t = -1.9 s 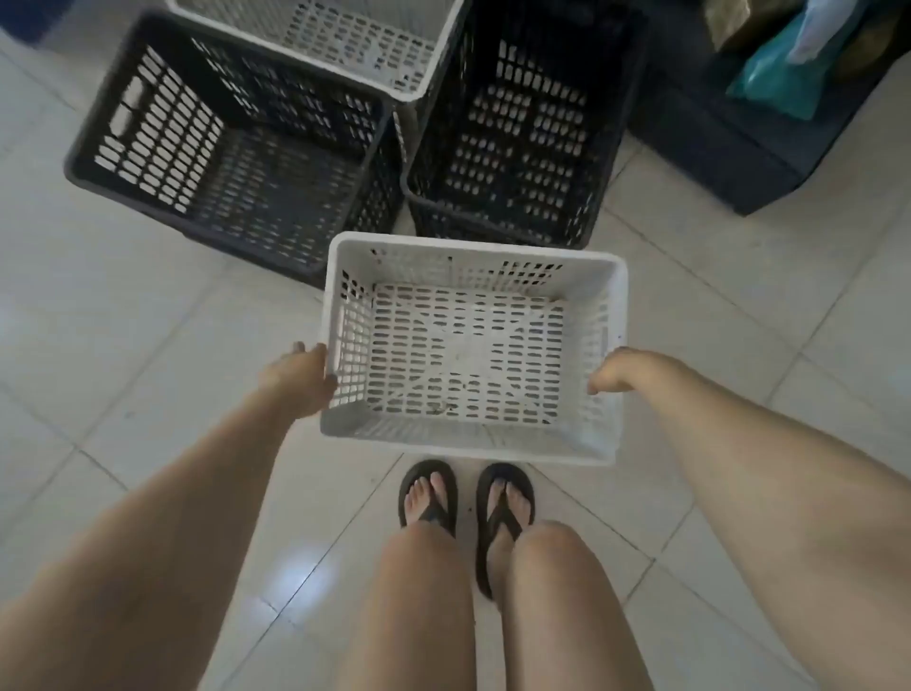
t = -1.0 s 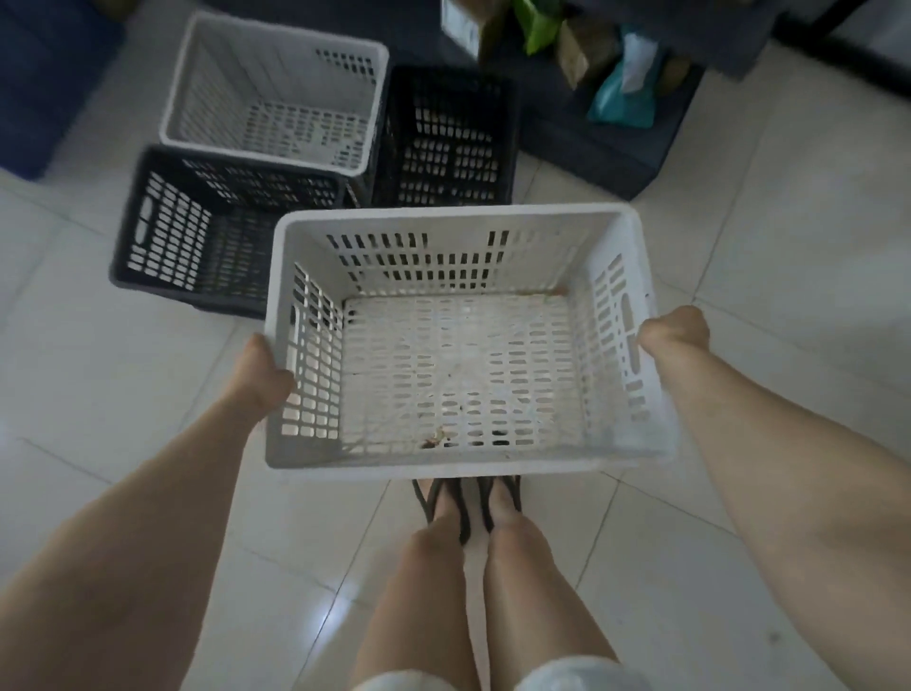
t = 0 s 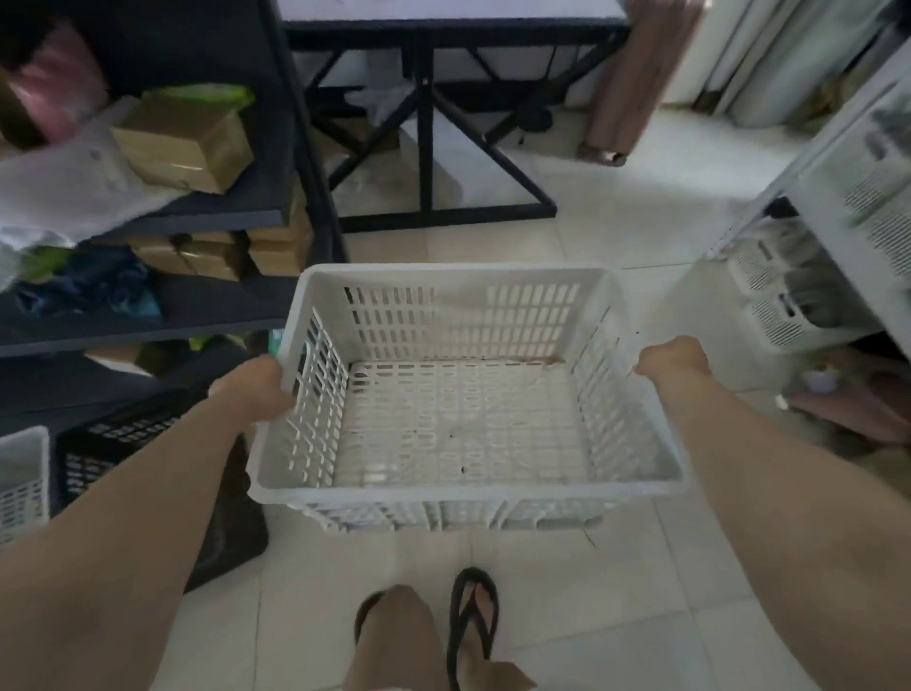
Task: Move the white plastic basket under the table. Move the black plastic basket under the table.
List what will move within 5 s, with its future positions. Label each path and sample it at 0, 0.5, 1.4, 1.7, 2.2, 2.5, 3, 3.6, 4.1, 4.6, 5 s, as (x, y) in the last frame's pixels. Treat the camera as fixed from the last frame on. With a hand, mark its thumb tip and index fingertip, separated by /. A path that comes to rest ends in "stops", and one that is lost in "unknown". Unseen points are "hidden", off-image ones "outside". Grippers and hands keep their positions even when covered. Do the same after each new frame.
white plastic basket: (463, 395) (491, 316) (464, 264) (453, 280) stops
black plastic basket: (157, 477) (157, 477) (157, 477) (157, 477) (157, 477) (157, 477) (157, 477) (157, 477) (157, 477) (157, 477) (142, 492)
left hand: (290, 401)/(271, 391) (368, 249)/(362, 240) (398, 215)/(394, 213) (400, 244)/(389, 243) (404, 202)/(387, 197) (402, 133)/(387, 135) (387, 144)/(374, 149) (115, 586)/(89, 601) outside (7, 593)/(10, 610) (146, 565)/(146, 596)
right hand: (642, 364)/(655, 365) (629, 229)/(644, 233) (553, 188)/(555, 183) (535, 230)/(536, 228) (515, 200)/(519, 198) (514, 138)/(513, 139) (472, 102)/(473, 106) (238, 343)/(247, 330) (86, 388)/(93, 379) (55, 391)/(66, 383) (128, 412)/(130, 396)

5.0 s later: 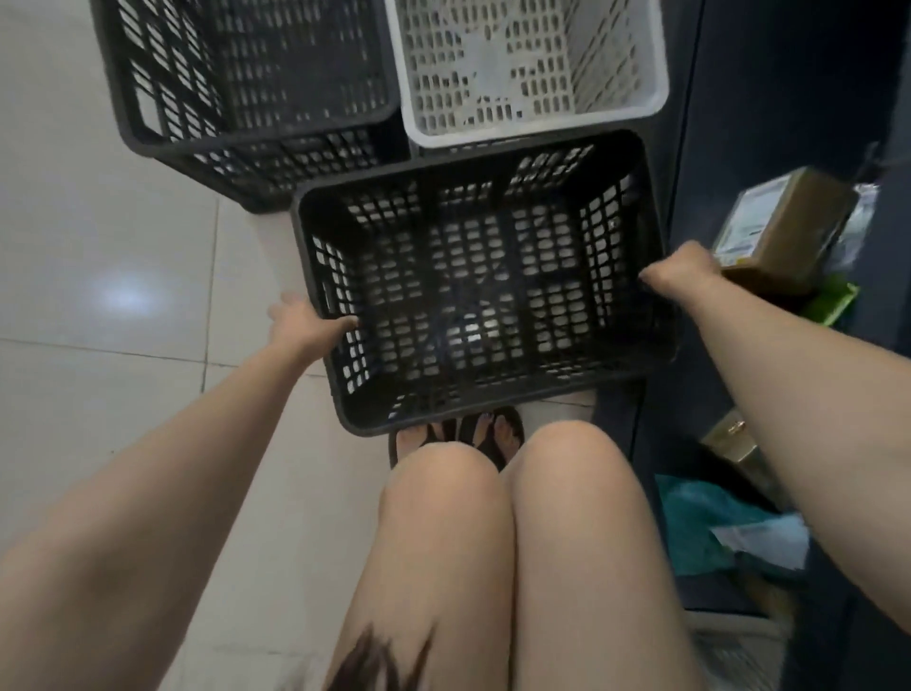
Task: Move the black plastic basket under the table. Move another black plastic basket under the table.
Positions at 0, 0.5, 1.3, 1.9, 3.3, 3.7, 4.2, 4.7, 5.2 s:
black plastic basket: (484, 282) (468, 272) hidden hidden outside outside outside outside outside
left hand: (352, 320)/(309, 311) (253, 302)/(255, 281) unknown
right hand: (642, 273)/(675, 266) (704, 275)/(717, 266) unknown

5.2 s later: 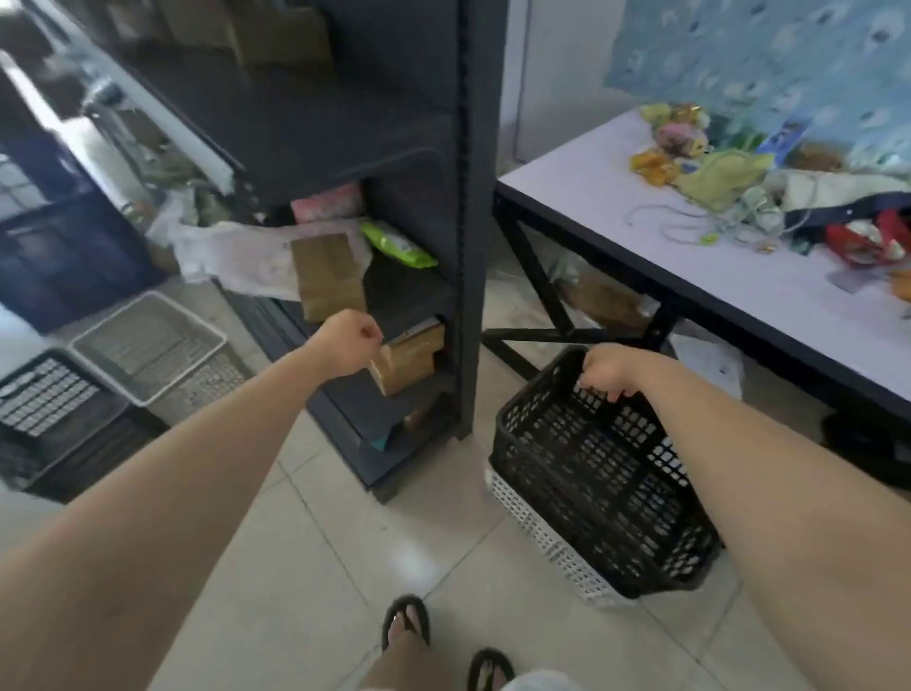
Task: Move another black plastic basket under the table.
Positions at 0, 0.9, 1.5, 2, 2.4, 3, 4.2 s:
black plastic basket: (64, 425) (64, 425) (64, 425) (64, 425) (64, 425) (64, 425) outside
left hand: (374, 341)/(381, 348) outside outside outside outside outside outside
right hand: (583, 389)/(586, 387) outside outside outside outside outside outside

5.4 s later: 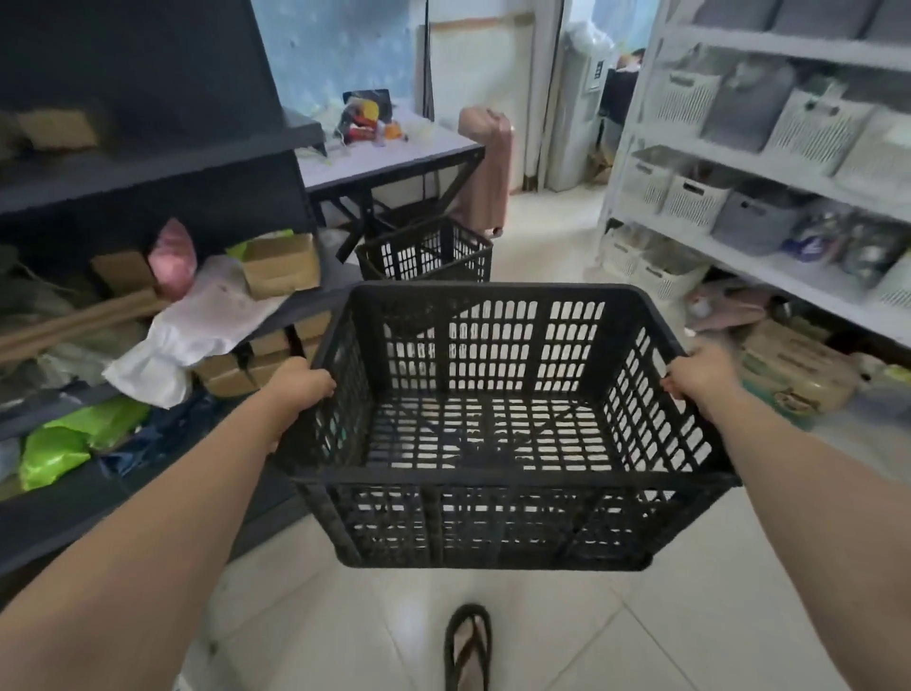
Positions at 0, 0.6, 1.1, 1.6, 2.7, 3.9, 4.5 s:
black plastic basket: (498, 425) (511, 252) (462, 200) (422, 203) (418, 199) (404, 207) (404, 207)
left hand: (331, 386)/(330, 387) (409, 218)/(400, 219) (384, 185)/(380, 192) (360, 202)/(356, 208) (365, 211)/(367, 213) (426, 191)/(414, 195) (417, 366)/(403, 380)
right hand: (673, 375)/(667, 377) (622, 220)/(613, 216) (536, 158)/(530, 155) (479, 165)/(477, 165) (474, 165)/(473, 167) (488, 159)/(486, 165) (410, 248)/(400, 257)

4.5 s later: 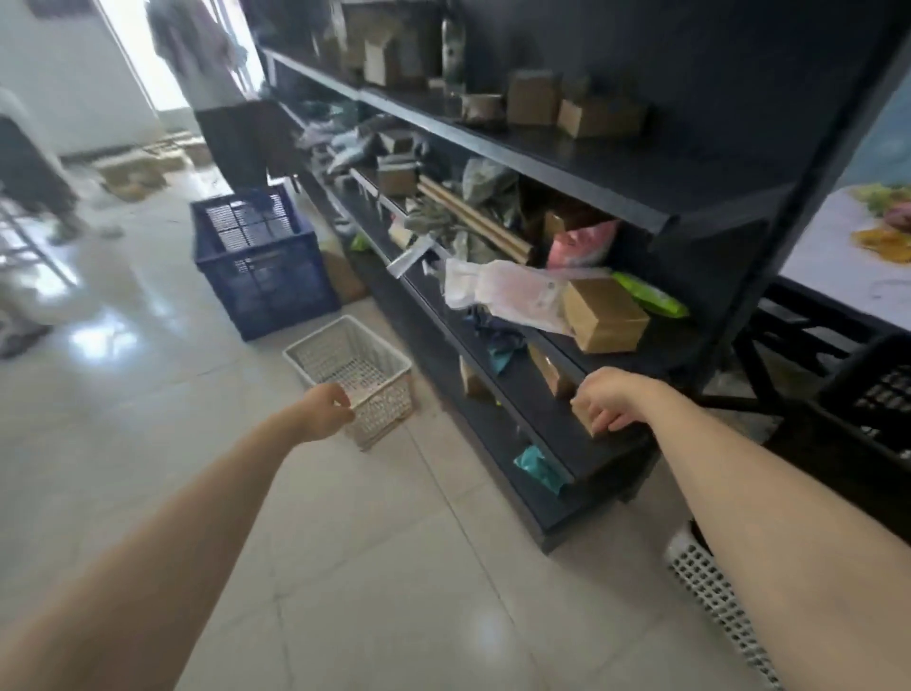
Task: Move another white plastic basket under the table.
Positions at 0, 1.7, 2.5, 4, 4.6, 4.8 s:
white plastic basket: (352, 373) (352, 373) (347, 366) (334, 483) (851, 505) outside
left hand: (347, 415)/(344, 409) (260, 254)/(263, 258) (295, 333)/(300, 331) (391, 326)/(393, 331) (752, 285)/(745, 291) (909, 245)/(893, 248)
right hand: (574, 402)/(580, 404) (339, 306)/(341, 312) (369, 390)/(374, 387) outside outside outside

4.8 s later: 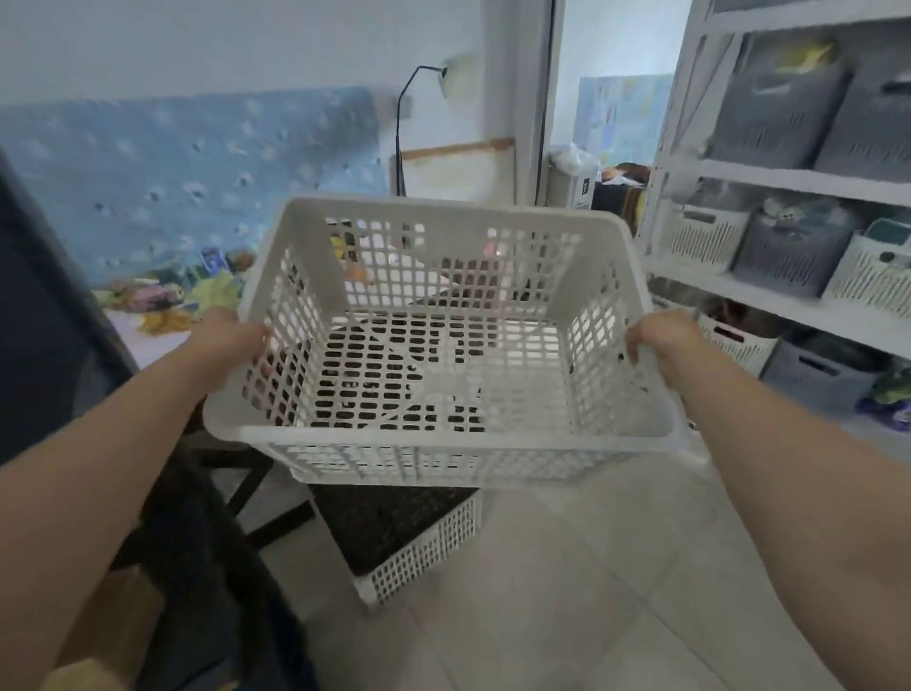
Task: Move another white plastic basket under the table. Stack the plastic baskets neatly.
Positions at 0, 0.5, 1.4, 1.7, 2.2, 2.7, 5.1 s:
white plastic basket: (448, 345) (385, 273) (370, 311) (370, 311) (369, 321) (375, 318) (346, 316)
left hand: (262, 332)/(252, 339) (251, 300)/(243, 302) (293, 415)/(276, 416) (340, 413)/(296, 430) (326, 398)/(283, 407) (316, 399)/(279, 410) unknown
right hand: (635, 341)/(637, 332) (489, 236)/(491, 226) (498, 333)/(489, 330) (487, 352)/(491, 352) (461, 340)/(462, 336) stops

